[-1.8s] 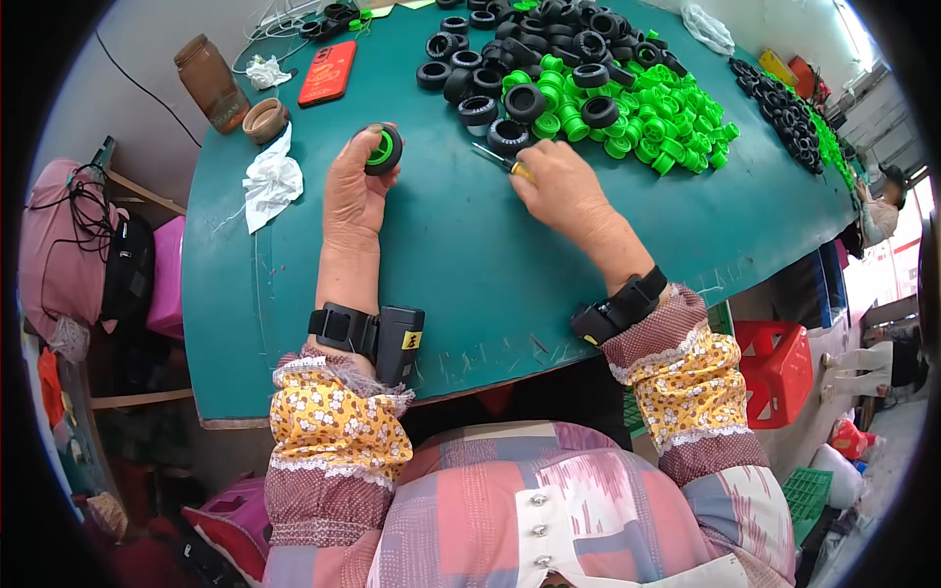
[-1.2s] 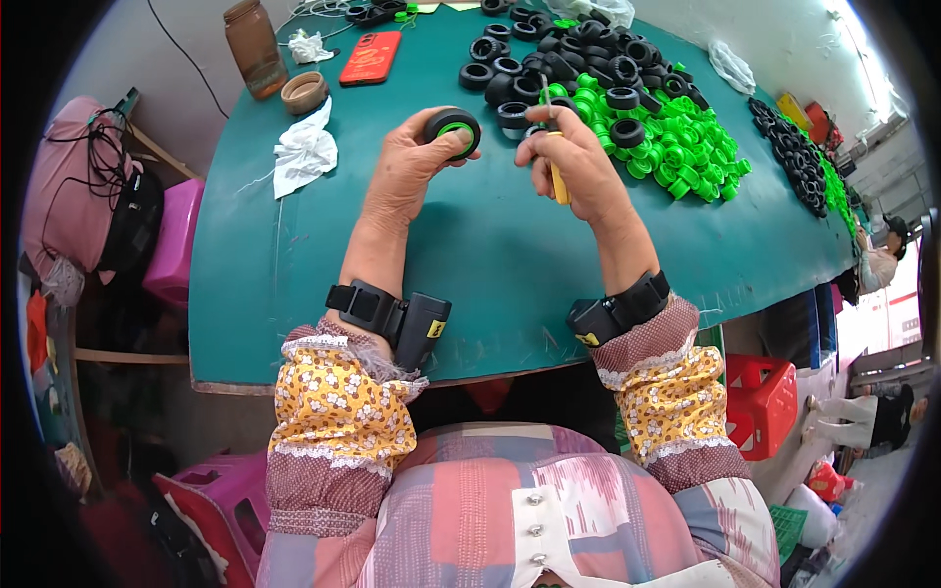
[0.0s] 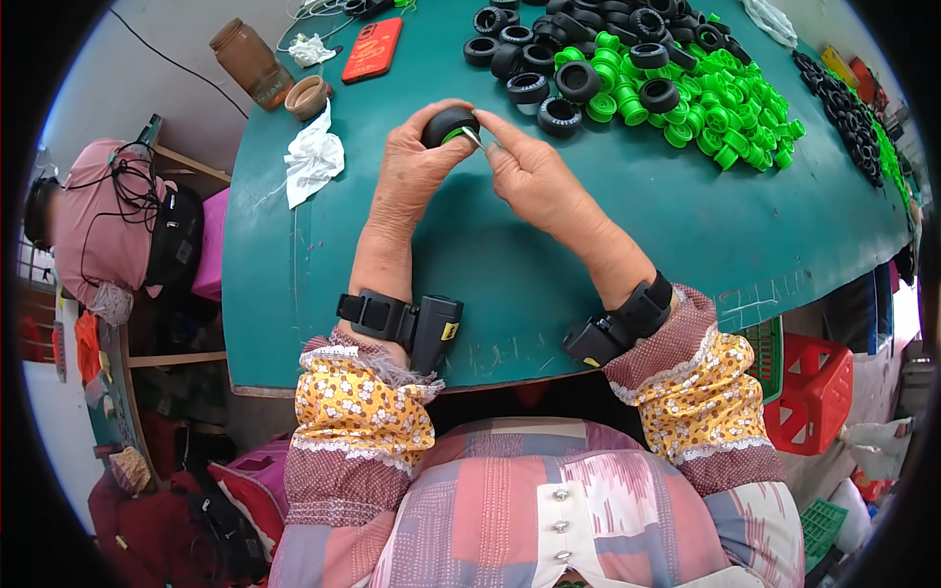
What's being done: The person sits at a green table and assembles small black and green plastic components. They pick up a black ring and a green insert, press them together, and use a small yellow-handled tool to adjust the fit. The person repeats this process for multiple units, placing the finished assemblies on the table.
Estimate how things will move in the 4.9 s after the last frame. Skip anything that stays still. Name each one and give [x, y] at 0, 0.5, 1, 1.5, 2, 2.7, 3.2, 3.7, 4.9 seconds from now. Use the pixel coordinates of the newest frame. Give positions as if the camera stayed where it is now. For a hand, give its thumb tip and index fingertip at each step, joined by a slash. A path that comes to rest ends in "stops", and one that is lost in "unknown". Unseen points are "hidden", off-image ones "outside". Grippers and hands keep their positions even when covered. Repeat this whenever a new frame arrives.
black toy wheel with green hub: [451, 129] [462, 132] [470, 140] [473, 140] [476, 136] [477, 141] [486, 140] stops
yellow-handled screwdriver: [479, 144] [484, 146] [530, 199] [493, 150] [492, 146] hidden hidden hidden hidden
left hand: [471, 141]/[468, 109] [472, 143]/[474, 111] [484, 145]/[477, 114] [492, 150]/[483, 131] [489, 143]/[482, 119] [494, 152]/[487, 129] [496, 145]/[491, 125] [495, 150]/[487, 146] [504, 144]/[494, 126]
right hand: [486, 148]/[478, 117] [496, 153]/[486, 123] [496, 160]/[490, 139] [501, 152]/[486, 129] [502, 148]/[492, 125] [502, 150]/[490, 127] [508, 149]/[497, 128] [511, 150]/[501, 126] [512, 140]/[503, 115]

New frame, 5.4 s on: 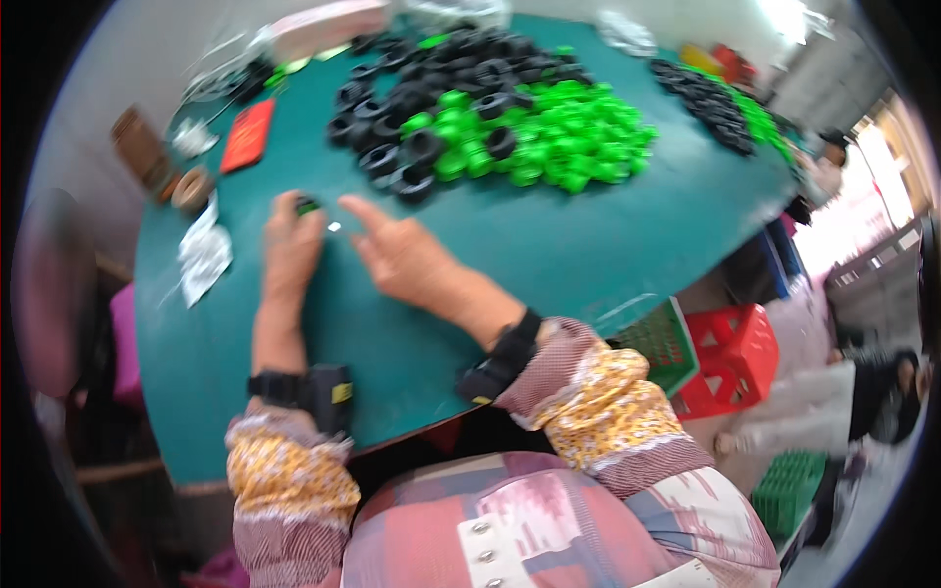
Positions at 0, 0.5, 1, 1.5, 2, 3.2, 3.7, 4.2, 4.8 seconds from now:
black toy wheel with green hub: [306, 207] [321, 208] [351, 189] [353, 213] [343, 214] [351, 213] [360, 220] [342, 202] [354, 215]
yellow-handled screwdriver: [337, 228] [462, 215] [460, 199] stops
left hand: [317, 213]/[307, 195] [311, 187]/[317, 186] [336, 194]/[348, 187] [337, 206]/[344, 207] [323, 190]/[327, 191] [326, 189]/[339, 199] [344, 192]/[356, 202] [319, 185]/[326, 189] [331, 187]/[344, 201]
right hand: [363, 244]/[352, 202] [443, 222]/[444, 209] [368, 183]/[373, 208] [368, 195]/[365, 207] [340, 183]/[333, 197] [355, 185]/[359, 201] [356, 185]/[370, 212] [359, 185]/[348, 215] [363, 185]/[356, 222]

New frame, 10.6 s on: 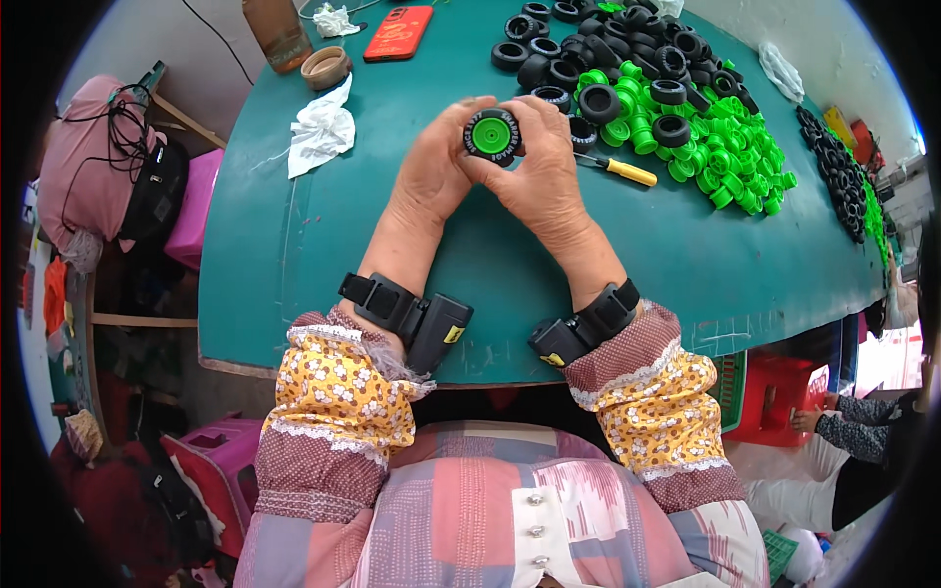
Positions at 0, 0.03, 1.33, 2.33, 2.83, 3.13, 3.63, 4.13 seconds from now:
black rubber tire: [581, 132] [581, 132] [581, 132] [581, 132] [569, 129] [532, 132] [516, 151] [515, 166]
left hand: [474, 110]/[496, 98] [483, 114]/[505, 102] [514, 142]/[520, 131] [485, 121]/[495, 131] [498, 124]/[506, 134] [510, 130]/[498, 113] [513, 170]/[507, 128] [514, 182]/[512, 140]
right hand: [470, 161]/[503, 108] [473, 160]/[506, 107] [484, 163]/[511, 121] [725, 264]/[730, 252] [566, 141]/[586, 138] [535, 159]/[544, 147] [668, 185]/[682, 182] [668, 164]/[691, 181]

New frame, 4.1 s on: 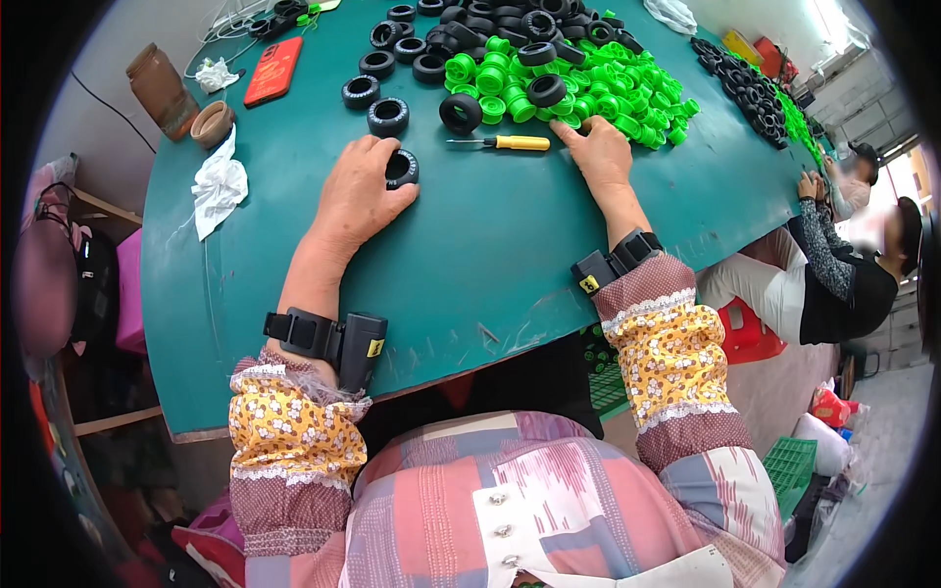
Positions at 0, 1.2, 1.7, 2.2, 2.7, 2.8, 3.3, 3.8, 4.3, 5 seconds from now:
black rubber tire: [398, 169] [372, 142] [358, 135] [368, 133] [371, 137] [373, 136] [378, 142] [376, 137] [385, 149] [371, 133]
green plastic hub: hidden [388, 142] [374, 136] [383, 136] [388, 136] [390, 137] [393, 142] [391, 137] [406, 157] [377, 135]
left hand: [404, 184]/[394, 145] [353, 131]/[378, 131] [370, 130]/[378, 115] [381, 133]/[384, 115] [393, 134]/[384, 117] [395, 134]/[385, 116] [391, 136]/[388, 126] [386, 134]/[386, 123] [401, 140]/[393, 125] [390, 133]/[385, 112]
right hand: [556, 124]/[585, 134] [374, 154]/[389, 129] [381, 131]/[377, 118] [404, 114]/[372, 124] [406, 117]/[375, 129] [408, 116]/[378, 129] [406, 119]/[380, 131] [407, 111]/[380, 127] [410, 111]/[383, 127] [390, 126]/[377, 123]

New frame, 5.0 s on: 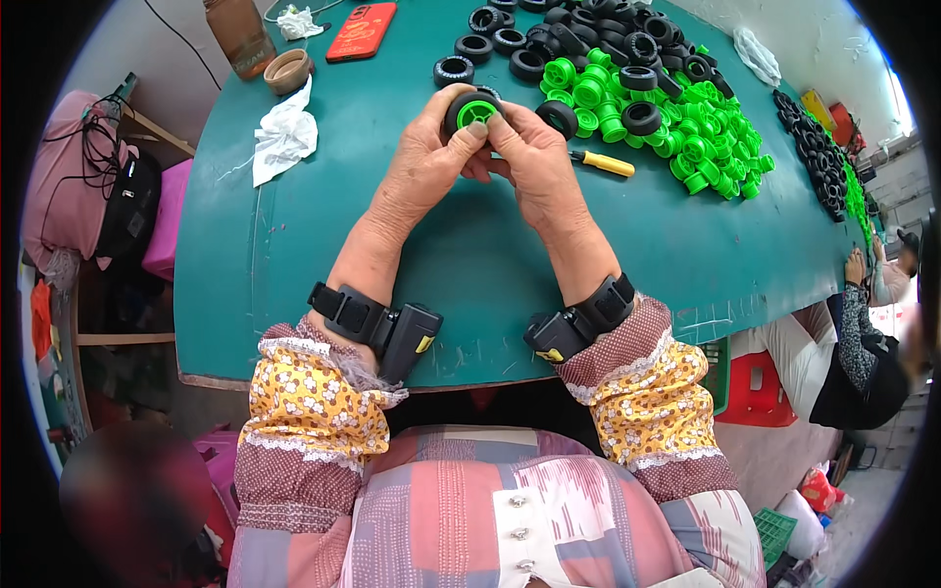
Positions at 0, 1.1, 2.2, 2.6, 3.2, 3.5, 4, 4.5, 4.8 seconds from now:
black rubber tire: [473, 116] [481, 114] [476, 133] [472, 130] [476, 140] [471, 132] [463, 144] [477, 148] [480, 151]
green plastic hub: [476, 119] hidden [476, 130] [472, 128] [475, 138] [470, 132] [463, 144] [476, 147] [479, 150]
left hand: [492, 121]/[488, 98] [482, 129]/[474, 93] [466, 99]/[467, 112] [458, 97]/[461, 124] [469, 97]/[468, 124] [466, 92]/[455, 118] [456, 95]/[450, 117] [469, 103]/[457, 122] [467, 105]/[459, 121]
right hand: [493, 113]/[477, 106] [480, 119]/[478, 99] [491, 114]/[476, 121] [491, 116]/[468, 141] [485, 118]/[469, 141] [472, 122]/[459, 131] [481, 115]/[457, 132] [491, 116]/[463, 136] [491, 117]/[463, 138]

